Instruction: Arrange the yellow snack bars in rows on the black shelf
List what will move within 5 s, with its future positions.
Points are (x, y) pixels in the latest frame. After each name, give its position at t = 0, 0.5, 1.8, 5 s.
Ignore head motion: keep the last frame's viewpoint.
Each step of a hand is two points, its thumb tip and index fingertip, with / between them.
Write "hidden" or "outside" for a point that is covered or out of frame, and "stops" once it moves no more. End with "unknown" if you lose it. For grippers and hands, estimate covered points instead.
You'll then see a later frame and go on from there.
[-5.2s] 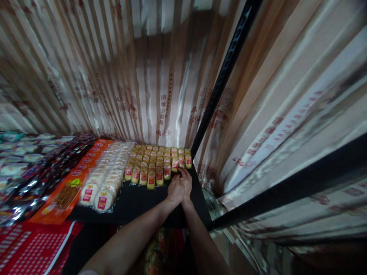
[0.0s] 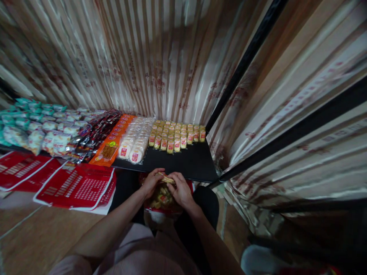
yellow snack bar with red label: (168, 180) (171, 175) (205, 141) (204, 139)
left hand: (164, 177)/(165, 170) (169, 178)/(171, 160) (205, 147)/(206, 144) unknown
right hand: (170, 184)/(167, 178) (174, 182)/(172, 172) (205, 147)/(209, 143) unknown

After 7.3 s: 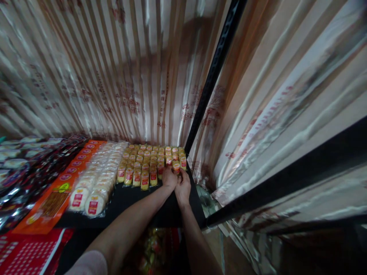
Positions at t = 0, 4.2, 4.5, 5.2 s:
yellow snack bar with red label: hidden (127, 250) (132, 243) (148, 223)
left hand: (175, 171)/(174, 170) (129, 253)/(130, 249) (131, 250)/(130, 245) (141, 235)/(142, 217)
right hand: (181, 177)/(180, 169) (137, 246)/(133, 239) (140, 239)/(140, 228) (157, 222)/(161, 211)

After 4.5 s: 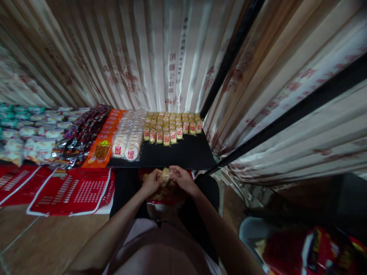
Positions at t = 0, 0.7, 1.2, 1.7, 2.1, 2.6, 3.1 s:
yellow snack bar with red label: (166, 175) (175, 163) (178, 158) (188, 143) (189, 133) (186, 131) (186, 131)
left hand: (165, 178)/(164, 177) (173, 169)/(172, 160) (177, 155)/(176, 152) (189, 140)/(188, 137) (190, 136)/(190, 133) (191, 135)/(192, 133) (193, 138)/(194, 135)
right hand: (170, 173)/(169, 169) (184, 161)/(185, 157) (185, 162)/(185, 156) (192, 147)/(193, 141) (191, 137)/(194, 133) (192, 137)/(191, 133) (192, 139)/(190, 135)

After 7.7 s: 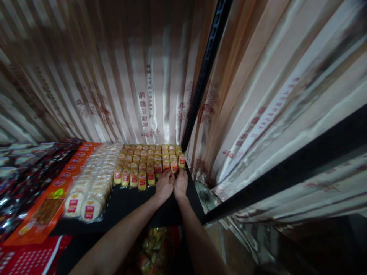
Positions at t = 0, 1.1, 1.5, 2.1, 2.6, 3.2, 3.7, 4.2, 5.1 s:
yellow snack bar with red label: hidden hidden hidden hidden (142, 256) (157, 221) (175, 201) (184, 179) (182, 163)
left hand: (170, 179)/(173, 171) (158, 223)/(165, 218) (144, 248)/(150, 249) unknown
right hand: (175, 174)/(177, 168) (162, 222)/(158, 211) (146, 246)/(142, 240) (144, 264)/(140, 259) (150, 262)/(142, 256) (166, 223)/(168, 205) (172, 208)/(178, 196) (183, 186)/(188, 177) (182, 168)/(185, 162)

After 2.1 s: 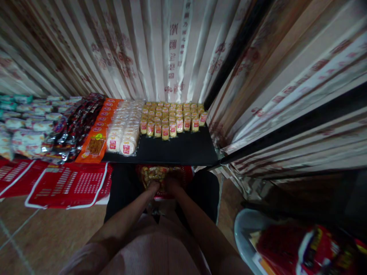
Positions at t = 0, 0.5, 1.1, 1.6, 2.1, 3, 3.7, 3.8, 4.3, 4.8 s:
yellow snack bar with red label: hidden (169, 179) (184, 158) (198, 147) (207, 132) (205, 120) (205, 118) (205, 118) (204, 118) (206, 121)
right hand: (167, 186)/(164, 184) (175, 182)/(169, 179) (191, 160)/(193, 149) (196, 151)/(200, 144) (205, 138)/(211, 131) (205, 124)/(208, 119) (205, 120)/(211, 116) (205, 120)/(209, 116) (205, 119)/(207, 116) (207, 128)/(210, 123)

